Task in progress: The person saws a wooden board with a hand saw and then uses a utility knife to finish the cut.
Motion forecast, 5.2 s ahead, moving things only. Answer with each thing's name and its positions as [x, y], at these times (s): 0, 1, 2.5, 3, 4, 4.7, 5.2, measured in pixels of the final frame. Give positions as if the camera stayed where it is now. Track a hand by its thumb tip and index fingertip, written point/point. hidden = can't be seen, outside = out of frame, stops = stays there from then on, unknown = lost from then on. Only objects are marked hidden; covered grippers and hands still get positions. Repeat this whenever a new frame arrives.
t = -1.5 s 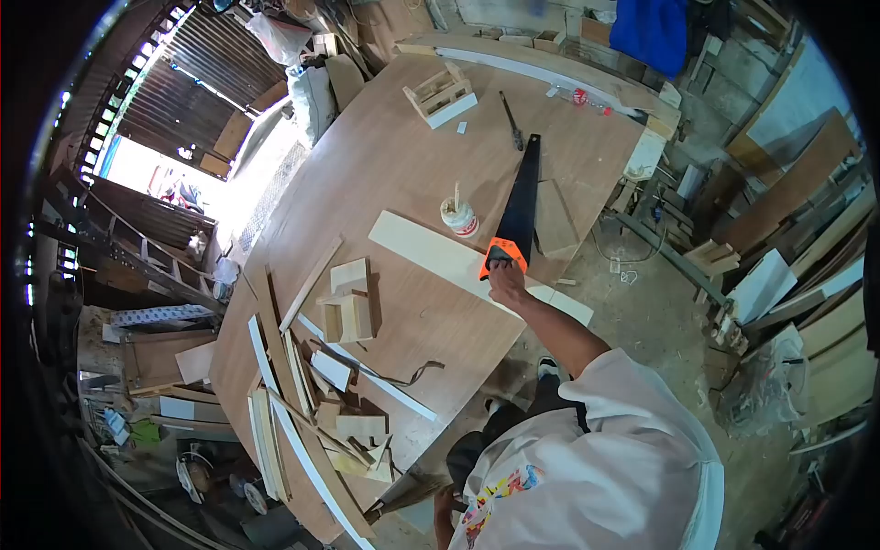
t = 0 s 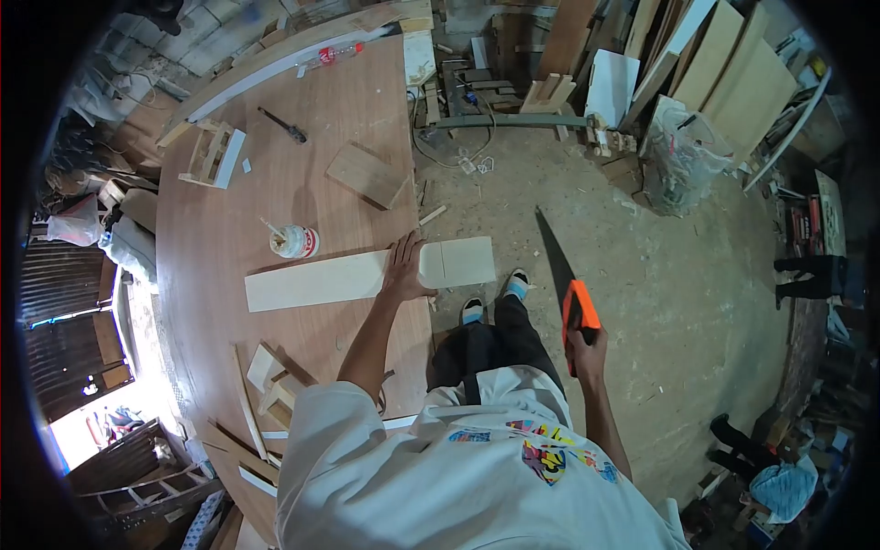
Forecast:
hand saw with orange handle: [567, 279] [456, 283] [443, 262] [445, 259] [451, 294] stops
left hand: [434, 294]/[423, 240] [434, 291]/[419, 231] [418, 247]/[415, 236] [419, 250]/[416, 240] [421, 261]/[421, 248] [429, 258]/[424, 245] [429, 258]/[424, 246]
right hand: [572, 328]/[575, 329] [455, 342]/[462, 335] [437, 311]/[441, 301] [436, 302]/[444, 293] [443, 339]/[450, 339] stops

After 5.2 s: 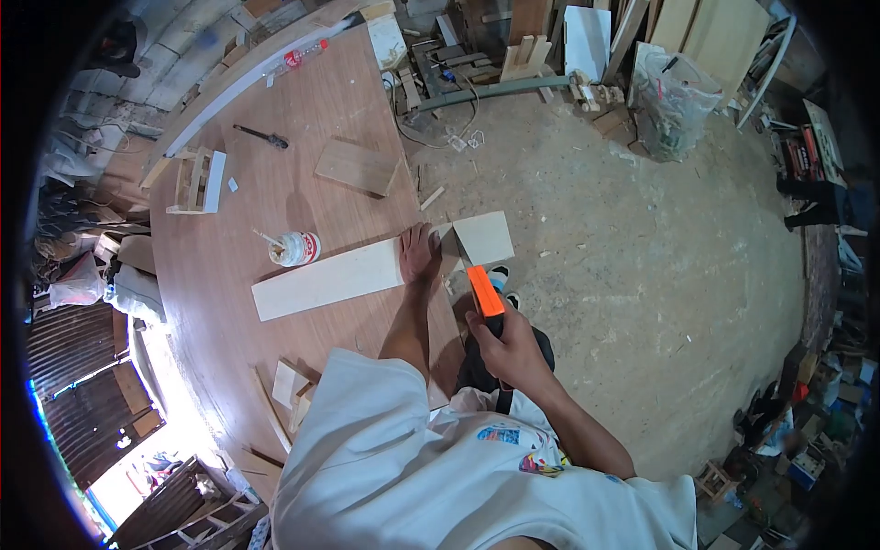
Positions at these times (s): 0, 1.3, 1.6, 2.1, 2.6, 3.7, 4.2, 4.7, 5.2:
hand saw with orange handle: [474, 269] [472, 274] [465, 259] [469, 268] [473, 272] [486, 303] [486, 310] [485, 291] [480, 269]
right hand: [472, 322]/[477, 315] [468, 309]/[472, 318] [465, 292]/[469, 296] [468, 307]/[474, 317] [471, 317]/[477, 323] [486, 356]/[489, 354] [484, 362]/[489, 361] [486, 343]/[487, 339] [478, 308]/[481, 317]

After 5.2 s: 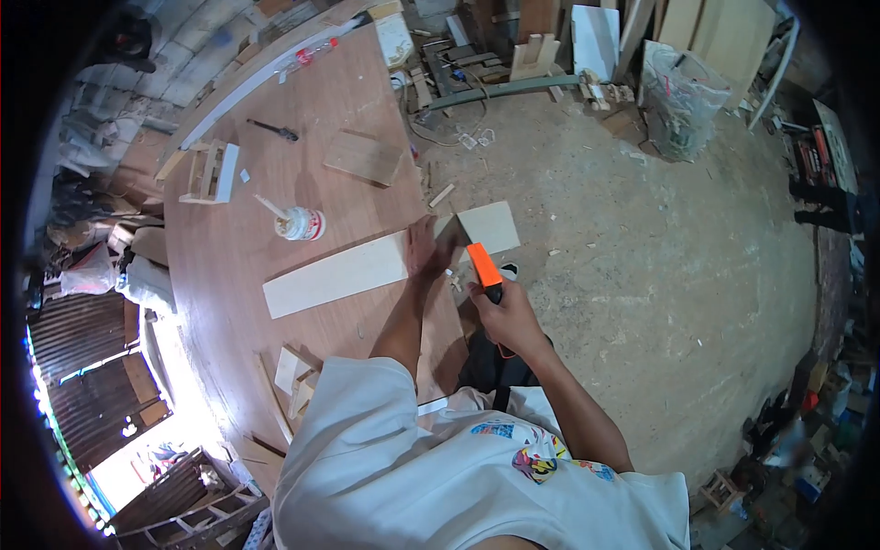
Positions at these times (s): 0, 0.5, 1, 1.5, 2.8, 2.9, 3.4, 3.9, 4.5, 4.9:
hand saw with orange handle: [474, 249] [469, 257] [469, 268] [480, 278] [477, 256] [477, 256] [479, 275] [470, 259] [479, 270] [474, 274]
left hand: [448, 232]/[432, 217] [452, 266]/[447, 220] [451, 264]/[449, 224] [450, 270]/[452, 233] [451, 274]/[458, 235] [451, 275]/[457, 236] [447, 258]/[448, 219] [446, 262]/[448, 226] [446, 259]/[448, 227] [446, 266]/[448, 235]
right hand: [472, 288]/[476, 299] [465, 308]/[473, 313] [469, 319]/[473, 323] [481, 332]/[483, 333] [476, 296]/[483, 310] [476, 297]/[484, 310] [484, 338]/[488, 343] [475, 314]/[479, 319] [476, 324]/[480, 324] [475, 331]/[480, 330]

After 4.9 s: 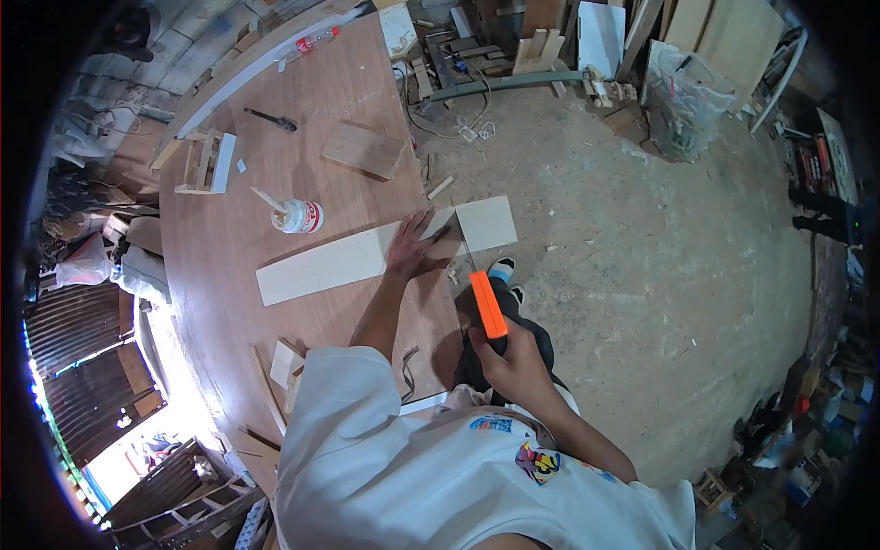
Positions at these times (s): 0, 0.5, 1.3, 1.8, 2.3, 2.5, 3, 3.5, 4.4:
hand saw with orange handle: [477, 275] [478, 274] [469, 247] [471, 254] [480, 274] [468, 253] [468, 253] [464, 246] [466, 243]
right hand: [477, 333]/[482, 332] [476, 335]/[479, 334] [465, 285]/[470, 290] [469, 298]/[474, 301] [477, 333]/[478, 324] [461, 293]/[467, 294] [463, 291]/[468, 294] [461, 283]/[465, 285] [463, 287]/[465, 287]

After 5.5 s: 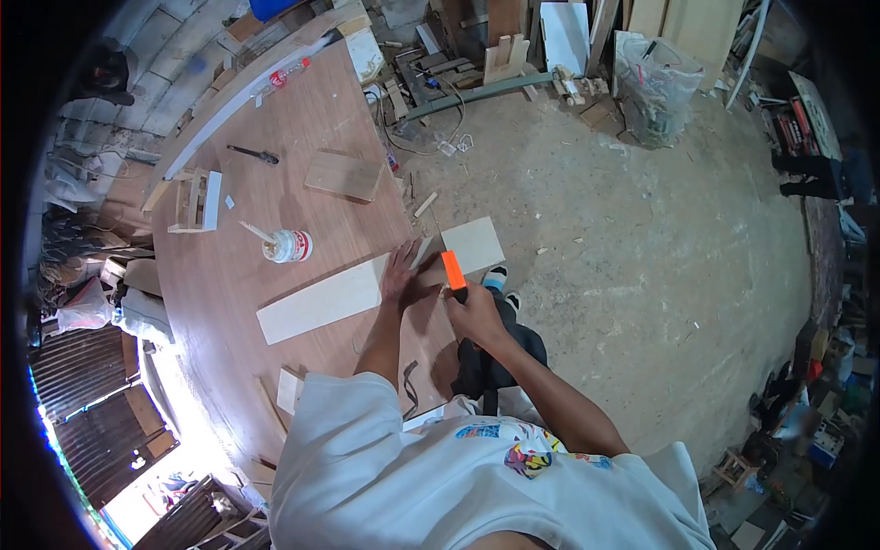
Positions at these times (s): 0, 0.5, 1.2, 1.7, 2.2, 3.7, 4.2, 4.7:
hand saw with orange handle: [448, 254] [450, 253] [460, 269] [445, 247] [442, 244] [437, 258] [459, 261] [458, 264]
left hand: [437, 286]/[438, 252] [436, 285]/[438, 253] [433, 275]/[434, 238] [435, 274]/[434, 238] [434, 275]/[434, 240] [433, 264]/[434, 235] [435, 277]/[435, 240] [435, 276]/[435, 239]
right hand: [447, 291]/[452, 291] [450, 290]/[453, 287] [462, 323]/[469, 325] [449, 292]/[454, 288] [445, 280]/[449, 279] [424, 310]/[429, 300] [464, 310]/[465, 307] [461, 311]/[463, 308]

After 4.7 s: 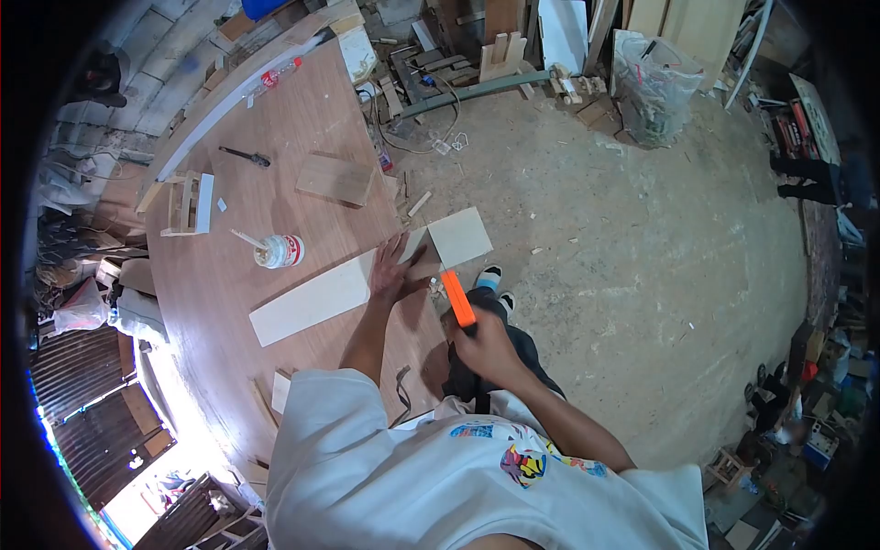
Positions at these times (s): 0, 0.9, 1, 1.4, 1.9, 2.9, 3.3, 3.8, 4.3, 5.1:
hand saw with orange handle: [448, 275] [450, 284] [448, 274] [458, 284] [453, 294] [454, 258] [452, 252] [460, 281] [467, 304] [448, 251]
right hand: [451, 323]/[453, 320] [447, 332]/[451, 336] [447, 321]/[450, 325] [452, 338]/[455, 338] [452, 348]/[457, 348] [454, 294]/[453, 299] [449, 286]/[453, 293] [461, 329]/[461, 323] [470, 368]/[472, 348] [445, 282]/[450, 290]

